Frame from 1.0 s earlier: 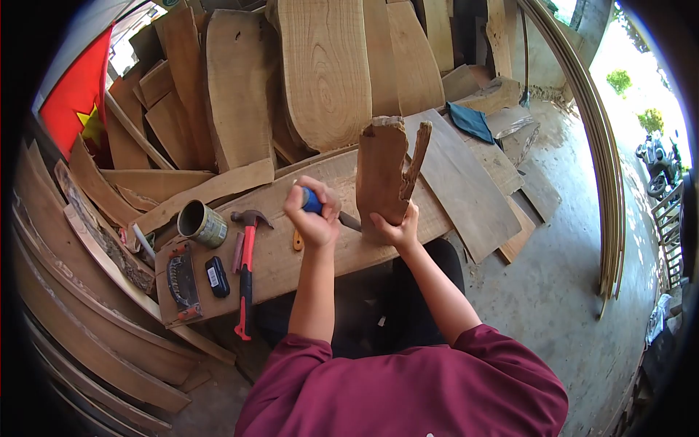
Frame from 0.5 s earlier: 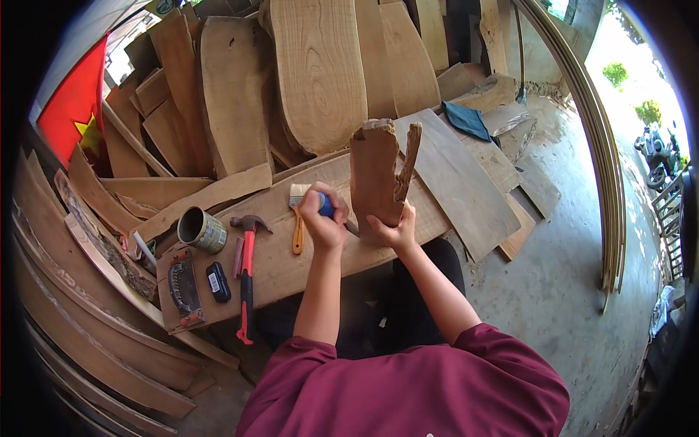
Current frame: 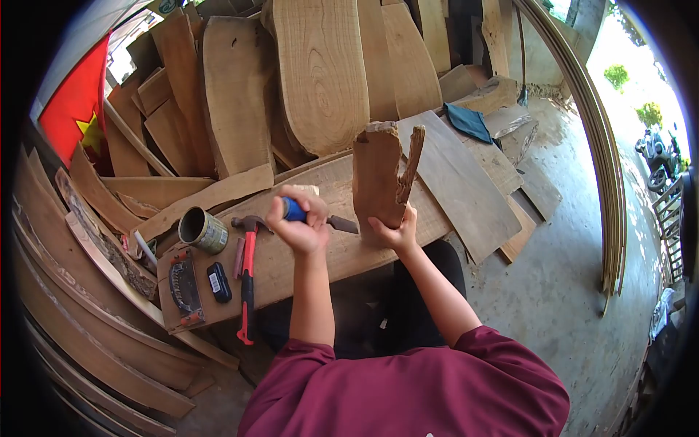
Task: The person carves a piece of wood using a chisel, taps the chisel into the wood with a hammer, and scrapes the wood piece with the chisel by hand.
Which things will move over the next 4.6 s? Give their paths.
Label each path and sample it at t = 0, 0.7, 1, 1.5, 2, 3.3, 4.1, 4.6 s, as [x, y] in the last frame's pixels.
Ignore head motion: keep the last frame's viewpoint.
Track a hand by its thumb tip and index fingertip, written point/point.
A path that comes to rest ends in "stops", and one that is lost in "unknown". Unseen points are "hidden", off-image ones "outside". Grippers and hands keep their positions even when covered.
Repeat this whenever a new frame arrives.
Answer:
blue-handled chisel: [313, 217] [328, 218] [324, 220] [337, 217] [314, 240] [328, 201] [339, 206] [321, 204]
left hand: [270, 198]/[302, 208] [291, 198]/[320, 209] [290, 197]/[319, 210] [311, 190]/[335, 206] [268, 230]/[299, 232] [284, 172]/[316, 187] [301, 176]/[331, 190] [269, 178]/[312, 189]
right hand: [369, 220]/[380, 195] [369, 220]/[381, 195] [370, 220]/[381, 193] [370, 220]/[381, 194] [370, 217]/[381, 194] [367, 218]/[391, 208] stops

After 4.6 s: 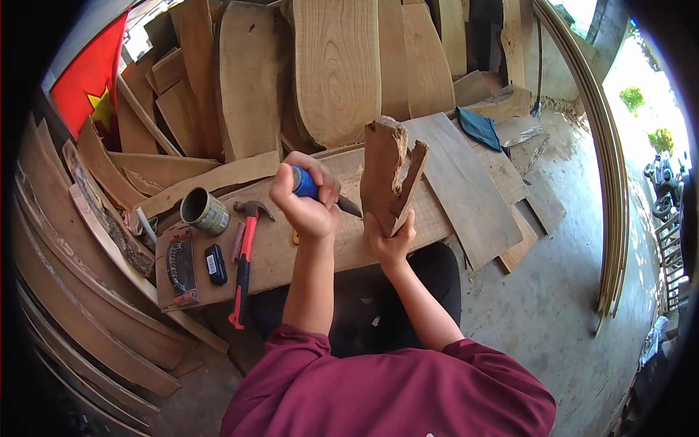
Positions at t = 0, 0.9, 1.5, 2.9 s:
blue-handled chisel: [323, 193] [328, 195] [335, 202] [354, 171]
left hand: [273, 163]/[315, 177] [283, 166]/[320, 180] [298, 174]/[330, 188] [339, 149]/[354, 133]
right hand: [369, 213]/[393, 205] [369, 215]/[393, 207] [368, 214]/[393, 208] [357, 224]/[397, 198]

